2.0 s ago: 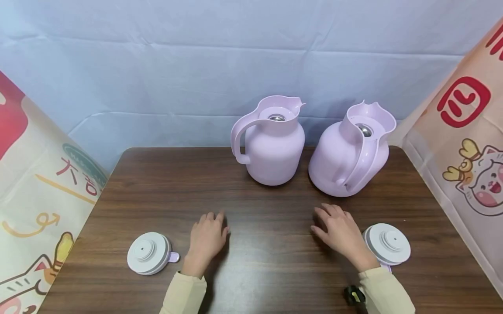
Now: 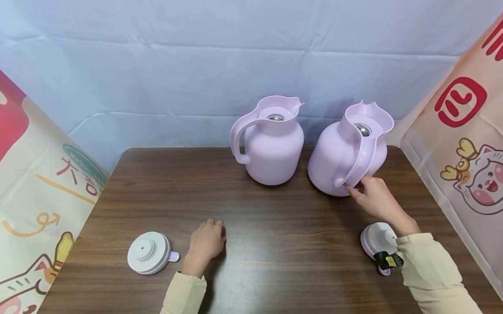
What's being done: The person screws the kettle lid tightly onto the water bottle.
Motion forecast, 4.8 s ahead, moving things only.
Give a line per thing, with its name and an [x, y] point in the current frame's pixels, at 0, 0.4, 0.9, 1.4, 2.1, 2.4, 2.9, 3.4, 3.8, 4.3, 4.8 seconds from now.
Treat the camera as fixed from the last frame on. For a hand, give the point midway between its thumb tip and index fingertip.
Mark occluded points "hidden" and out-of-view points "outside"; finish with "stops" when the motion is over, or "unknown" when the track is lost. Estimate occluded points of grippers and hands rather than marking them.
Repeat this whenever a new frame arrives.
lilac thermos kettle: [348, 154] [347, 156] [344, 162] [337, 168] [325, 180] [320, 184] [304, 191] stops
left hand: [229, 230] [229, 231] [229, 231] [228, 231] [227, 231] [227, 231] [225, 231] [203, 221] [181, 226] [180, 240] [172, 248]
right hand: [355, 187] [352, 191] [347, 200] [339, 210] [327, 224] [320, 231] [312, 244] stops

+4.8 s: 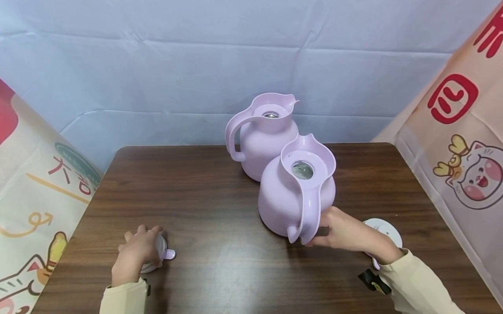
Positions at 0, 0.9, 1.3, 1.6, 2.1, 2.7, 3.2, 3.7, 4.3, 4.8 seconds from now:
lilac and white kettle lid: [147, 250] [156, 233] [167, 203] [175, 192] [180, 177] [199, 167] [240, 144] [276, 136] [305, 144] [313, 151]
left hand: [168, 246] [171, 224] [182, 196] [189, 186] [198, 175] [211, 162] [248, 143] [283, 135] [310, 141] [316, 150]

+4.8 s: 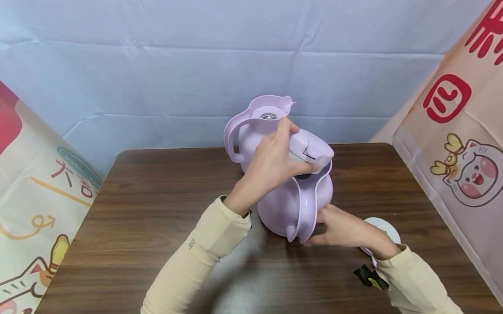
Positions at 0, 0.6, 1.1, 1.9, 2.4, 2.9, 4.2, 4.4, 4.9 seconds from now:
left hand: [312, 150] [311, 158] [311, 159] [312, 158] [311, 165] [306, 161] [289, 164] [288, 164] [288, 149]

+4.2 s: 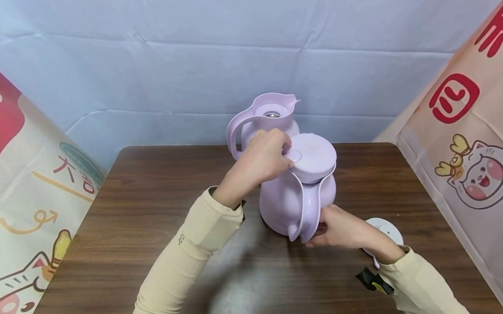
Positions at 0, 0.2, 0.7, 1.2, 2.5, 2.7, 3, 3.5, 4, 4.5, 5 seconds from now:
left hand: [292, 163] [292, 163] [292, 149] [296, 165] [291, 143] [290, 142] [290, 141] [287, 145] [289, 144] stops

